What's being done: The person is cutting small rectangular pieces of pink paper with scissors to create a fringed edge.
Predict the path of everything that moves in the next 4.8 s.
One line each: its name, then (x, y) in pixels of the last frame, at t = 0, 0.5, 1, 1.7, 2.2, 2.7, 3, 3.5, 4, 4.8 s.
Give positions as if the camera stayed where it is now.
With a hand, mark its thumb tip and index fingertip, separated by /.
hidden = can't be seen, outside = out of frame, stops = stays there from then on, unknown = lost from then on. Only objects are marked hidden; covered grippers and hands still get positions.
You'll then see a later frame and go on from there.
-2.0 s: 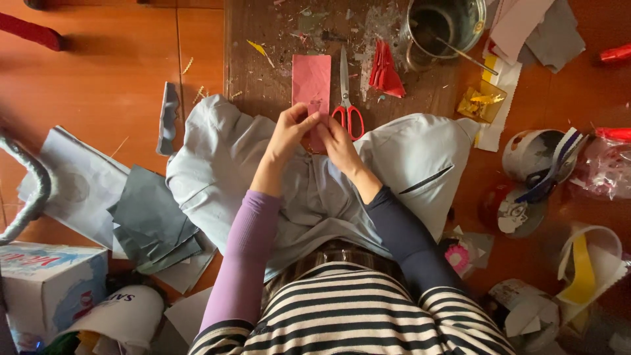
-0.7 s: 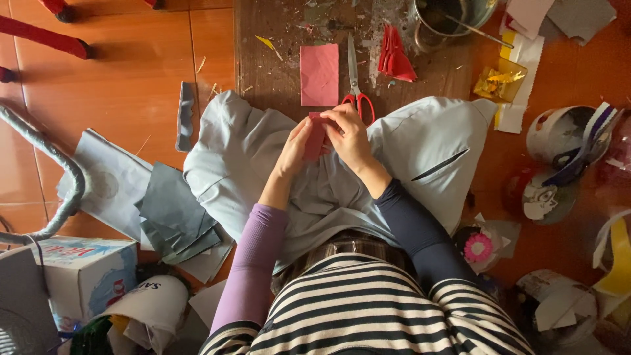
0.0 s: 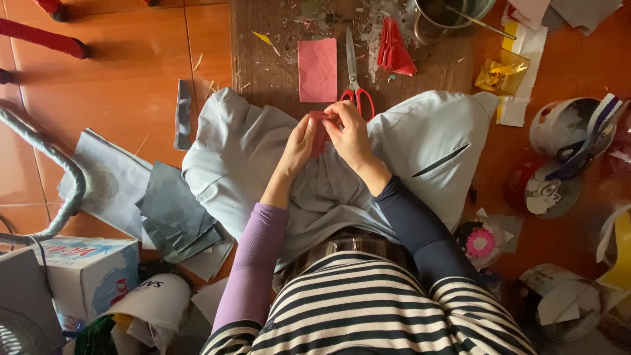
red-handled scissors: (353, 84) (353, 84) (353, 84) (353, 84) (353, 84) (356, 103) (340, 135) (332, 154) (334, 151) (319, 142)
folded pink paper strip: (318, 133) (319, 136) (320, 137) (321, 135) (317, 131) (299, 130) (296, 125) (307, 132) (306, 133) (294, 126)
left hand: (314, 119)/(326, 118) (317, 122)/(325, 123) (321, 125)/(324, 129) (319, 126)/(326, 130) (317, 124)/(324, 126) (298, 117)/(306, 122) (292, 114)/(303, 120) (307, 131)/(313, 133) (311, 136)/(315, 142) (299, 128)/(305, 132)
right hand: (325, 119)/(328, 111) (325, 122)/(326, 116) (325, 122)/(329, 117) (325, 122)/(330, 118) (326, 112)/(328, 106) (354, 127)/(363, 94) (337, 145)/(340, 137) (326, 160)/(323, 140) (335, 157)/(333, 149) (323, 143)/(322, 137)

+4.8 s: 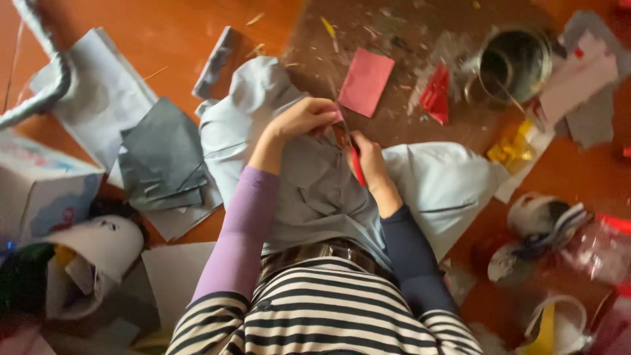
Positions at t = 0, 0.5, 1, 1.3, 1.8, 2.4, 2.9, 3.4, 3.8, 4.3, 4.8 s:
folded pink paper strip: (333, 115) (333, 113) (336, 112) (336, 113) (337, 110) (342, 108) (344, 110) (347, 109) (345, 110) (350, 108) (352, 106)
left hand: (338, 119)/(340, 126) (330, 117)/(335, 121) (337, 115)/(337, 123) (333, 117)/(336, 123) (334, 115)/(337, 123) (338, 117)/(336, 125) (337, 117)/(340, 124) (338, 116)/(339, 125) (337, 116)/(338, 121) (336, 109)/(336, 113) (337, 108)/(340, 109)
right hand: (349, 143)/(350, 137) (342, 146)/(347, 133) (348, 147)/(348, 137) (343, 147)/(348, 132) (342, 149)/(345, 138) (343, 146)/(345, 137) (344, 147)/(347, 139) (343, 150)/(346, 142) (341, 150)/(343, 135) (336, 148)/(339, 138) (337, 145)/(340, 142)

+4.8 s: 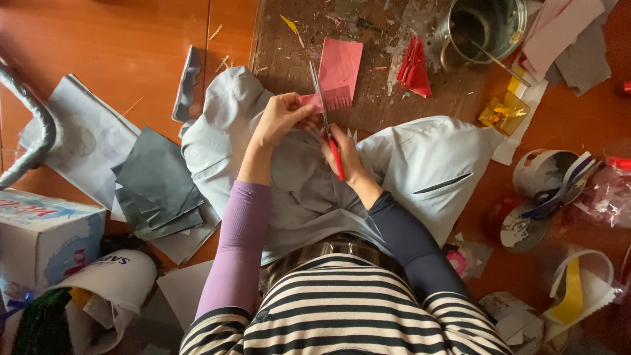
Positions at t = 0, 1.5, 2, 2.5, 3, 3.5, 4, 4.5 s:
red-handled scissors: (327, 128) (322, 129) (319, 130) (320, 130) (361, 105) (365, 85) (373, 85) (366, 81)
folded pink paper strip: (326, 100) (333, 98) (333, 96) (334, 96) (325, 81) stops
left hand: (311, 105)/(315, 104) (310, 101)/(311, 105) (309, 100)/(308, 103) (311, 99)/(310, 103) (292, 86)/(294, 93) (304, 108)/(304, 108) (300, 124)/(304, 123) (276, 107)/(279, 106)
right hand: (321, 141)/(323, 137) (315, 142)/(316, 134) (312, 143)/(315, 135) (315, 142)/(317, 135) (346, 111)/(356, 112) (355, 98)/(349, 106) (383, 111)/(384, 107) unknown

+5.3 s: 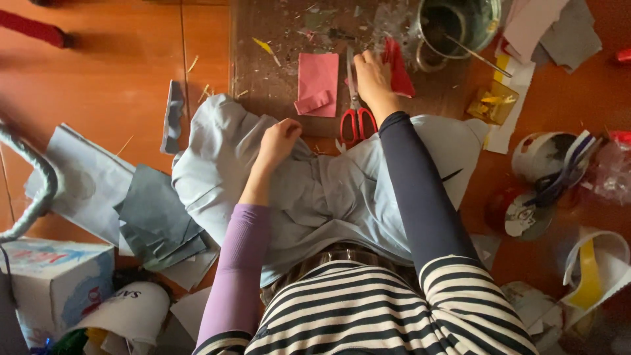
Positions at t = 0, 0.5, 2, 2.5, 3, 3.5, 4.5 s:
red-handled scissors: (354, 105) (354, 105) (354, 105) (354, 105) (374, 100) (375, 98) (361, 112)
folded pink paper strip: (314, 102) (314, 102) (307, 105) (414, 72) (432, 77) stops
rectangular pink paper sheet: (318, 78) (318, 78) (318, 78) (329, 80) (344, 66) (318, 77) (302, 92)
left hand: (299, 129)/(298, 124) (301, 132)/(299, 128) (299, 130)/(297, 125) (315, 106)/(307, 99) (316, 87)/(313, 81) (282, 85)/(284, 79) (298, 104)/(297, 98)
right hand: (359, 70)/(356, 59) (366, 79)/(366, 68) (321, 101)/(319, 101) (417, 82)/(424, 67) (362, 123)/(368, 121) (365, 125)/(371, 103) (354, 115)/(356, 107)

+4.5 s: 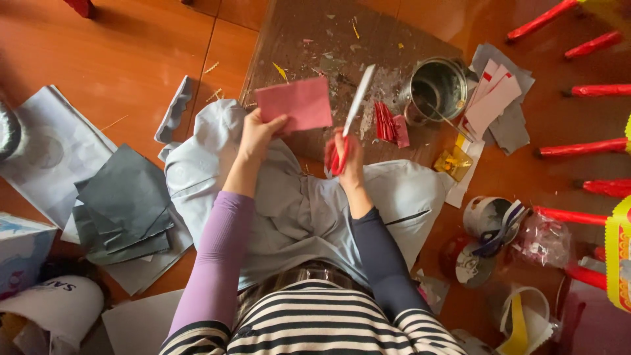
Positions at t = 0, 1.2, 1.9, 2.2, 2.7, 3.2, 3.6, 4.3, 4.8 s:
red-handled scissors: (346, 133) (315, 142) (313, 140) (312, 140) (301, 144) (305, 145) (309, 143) (311, 146) (314, 140)
rectangular pink paper sheet: (295, 106) (288, 104) (291, 105) (284, 103) (283, 102) (288, 103) (295, 113) (290, 119) (267, 92)
left hand: (285, 117)/(285, 111) (279, 112)/(278, 106) (283, 113)/(282, 108) (280, 112)/(279, 108) (282, 114)/(280, 108) (288, 115)/(285, 109) (294, 124)/(292, 116) (288, 126)/(283, 128) (268, 105)/(269, 105)
right hand: (335, 137)/(337, 132) (305, 151)/(305, 148) (304, 143)/(306, 149) (304, 144)/(307, 150) (293, 154)/(296, 150) (296, 149)/(297, 153) (300, 148)/(300, 154) (300, 149)/(301, 152) (306, 153)/(305, 150)

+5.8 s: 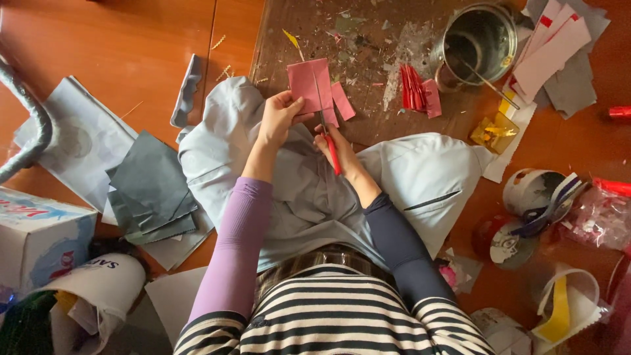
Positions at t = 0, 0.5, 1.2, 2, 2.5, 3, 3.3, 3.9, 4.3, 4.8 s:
rectangular pink paper sheet: (310, 86) (312, 87) (310, 87) (315, 96) (290, 76) (307, 86) (308, 86) (309, 87) (305, 89) (304, 104)
left hand: (302, 97)/(307, 94) (304, 98)/(309, 95) (305, 98)/(311, 95) (307, 103)/(307, 105) (288, 89)/(291, 90) (301, 95)/(305, 98) (302, 94)/(305, 98) (302, 96)/(305, 98) (300, 91)/(302, 92) (300, 92)/(302, 98)
right hand: (316, 137)/(317, 130) (317, 135)/(317, 130) (316, 134)/(318, 136) (317, 127)/(321, 136) (315, 137)/(316, 135) (308, 138)/(311, 133) (308, 138)/(311, 135) (308, 137)/(311, 139) (307, 139)/(311, 142) (305, 141)/(309, 145)

